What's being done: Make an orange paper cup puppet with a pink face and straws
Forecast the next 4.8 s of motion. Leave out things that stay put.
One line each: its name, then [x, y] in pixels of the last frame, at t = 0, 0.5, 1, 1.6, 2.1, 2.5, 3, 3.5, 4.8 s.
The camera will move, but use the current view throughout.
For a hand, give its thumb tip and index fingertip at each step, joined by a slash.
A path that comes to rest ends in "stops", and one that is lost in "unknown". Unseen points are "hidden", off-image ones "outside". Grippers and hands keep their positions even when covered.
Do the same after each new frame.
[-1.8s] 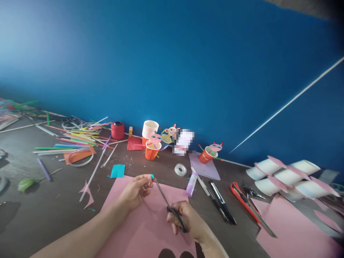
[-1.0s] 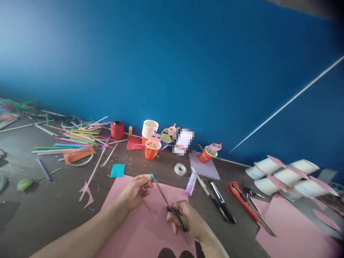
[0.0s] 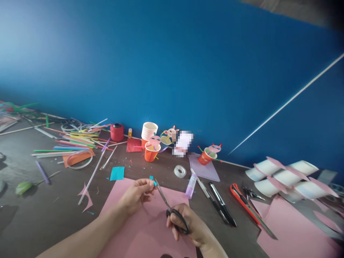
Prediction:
black-handled scissors: [169, 208] [173, 203] [177, 198] [179, 197] [175, 199] [175, 198] [176, 197] [174, 198] [173, 202]
small teal paper circle: [155, 183] [156, 184] [163, 201] [167, 201] [164, 202] [164, 202] [164, 200] [164, 201] [160, 192]
left hand: [154, 184]/[154, 187] [156, 184]/[155, 188] [164, 199]/[162, 203] [166, 204]/[165, 203] [166, 203]/[162, 206] [164, 203]/[162, 206] [166, 201]/[163, 204] [165, 199]/[162, 204] [160, 190]/[157, 193]
right hand: [170, 214]/[169, 227] [174, 209]/[171, 221] [165, 203]/[168, 196] [168, 200]/[170, 200] [165, 203]/[167, 199] [165, 205]/[167, 198] [167, 200]/[169, 197] [165, 202]/[167, 198] [168, 210]/[173, 212]

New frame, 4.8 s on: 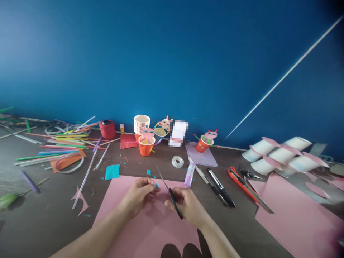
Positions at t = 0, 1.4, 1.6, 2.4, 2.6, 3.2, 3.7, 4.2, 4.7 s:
black-handled scissors: [171, 194] [173, 192] [172, 194] [172, 192] [172, 192] [171, 202] stops
small teal paper circle: [157, 186] [161, 197] [163, 200] [162, 195] [163, 195] [157, 191] stops
left hand: [157, 184]/[154, 188] [160, 196]/[159, 198] [159, 202]/[161, 203] [163, 195]/[161, 199] [162, 195]/[161, 197] [157, 191]/[156, 194] stops
right hand: [166, 202]/[172, 204] [164, 204]/[166, 198] [162, 205]/[167, 205] [161, 200]/[166, 201] [161, 199]/[166, 201] [167, 210]/[174, 219] [167, 215]/[172, 223] [166, 215]/[174, 222] [165, 215]/[175, 222]

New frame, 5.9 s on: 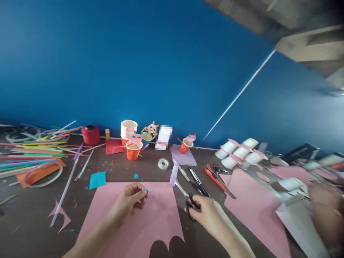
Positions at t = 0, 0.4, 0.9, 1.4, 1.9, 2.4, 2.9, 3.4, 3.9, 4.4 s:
black-handled scissors: [187, 199] [197, 202] [196, 199] stops
white marker pen: [184, 173] [184, 173] [184, 173] [184, 173] [184, 173] [182, 168] [158, 184] [154, 204] [154, 210] [225, 213]
small teal paper circle: [147, 191] [150, 195] [150, 192] [153, 195] [151, 199] stops
left hand: [147, 189]/[145, 195] [150, 194]/[147, 200] [151, 192]/[150, 197] [145, 188]/[144, 180] [136, 218]/[146, 206] [133, 235]/[144, 218] [154, 196]/[158, 191] [149, 222]/[151, 220] [150, 228]/[143, 243] outside
right hand: [192, 207]/[194, 211] [207, 206]/[202, 202] [152, 193]/[150, 195] [157, 196]/[157, 200] [172, 187]/[170, 186] [186, 176]/[186, 174] [156, 196]/[155, 201] [153, 209]/[150, 216] [145, 214]/[145, 225] [216, 209]/[211, 231]

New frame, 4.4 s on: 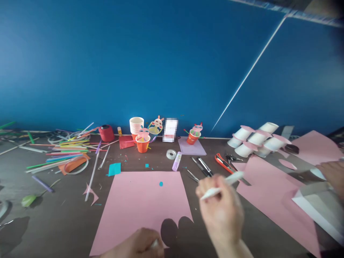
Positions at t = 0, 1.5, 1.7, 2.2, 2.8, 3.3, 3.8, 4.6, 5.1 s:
white marker pen: [221, 186] [173, 179] [173, 179] [173, 179] [176, 181] [175, 180] [174, 180] [176, 179] [175, 177]
left hand: [166, 242]/outside [156, 199]/[161, 194] [156, 198]/[160, 193] [154, 199]/[160, 193] [156, 198]/[160, 194] [151, 198]/[157, 193] stops
right hand: [212, 182]/[209, 200] [164, 177]/[165, 182] [164, 178]/[164, 182] [164, 178]/[165, 182] [167, 177]/[165, 176] [167, 177]/[165, 177] [166, 179]/[164, 177] [167, 178]/[166, 178] [167, 176]/[167, 181]

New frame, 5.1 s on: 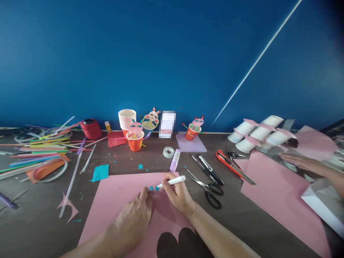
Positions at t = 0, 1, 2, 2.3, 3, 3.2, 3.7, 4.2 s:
white marker pen: [173, 181] [169, 182] [172, 180] [177, 179] [183, 179] [181, 183] [173, 192] [169, 194]
left hand: [144, 208]/[152, 197] [151, 205]/[157, 197] [152, 204]/[157, 198] [152, 205]/[156, 200] [155, 201]/[161, 197] [155, 197]/[156, 199] [149, 200]/[158, 195] [151, 202]/[160, 186]
right hand: [163, 181]/[164, 186] [161, 181]/[161, 187] [164, 179]/[165, 186] [167, 177]/[168, 183] [174, 176]/[174, 180] [172, 183]/[173, 186] [164, 195]/[163, 196] [160, 198]/[158, 197]

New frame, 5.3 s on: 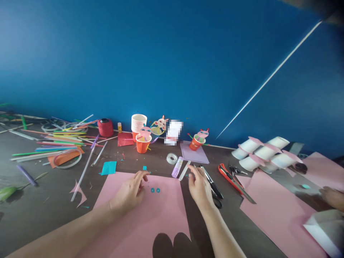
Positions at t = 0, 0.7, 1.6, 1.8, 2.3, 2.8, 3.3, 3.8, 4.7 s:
small teal paper circle: [158, 190] [158, 190] [158, 190] [158, 191] [159, 189] [151, 180] [148, 178] [148, 176] [151, 182]
left hand: [139, 189]/[150, 176] [138, 189]/[149, 177] [139, 189]/[149, 177] [138, 189]/[149, 178] [139, 189]/[150, 179] [149, 182]/[151, 185] [147, 176]/[147, 182] [148, 174]/[147, 181] [149, 180]/[149, 184]
right hand: [192, 176]/[187, 166] [161, 193]/[157, 189] [165, 187]/[161, 188] [163, 192]/[159, 190] [160, 190]/[158, 191] [155, 179]/[153, 181] [175, 166]/[171, 164] [159, 177]/[156, 176] [153, 182]/[153, 185]

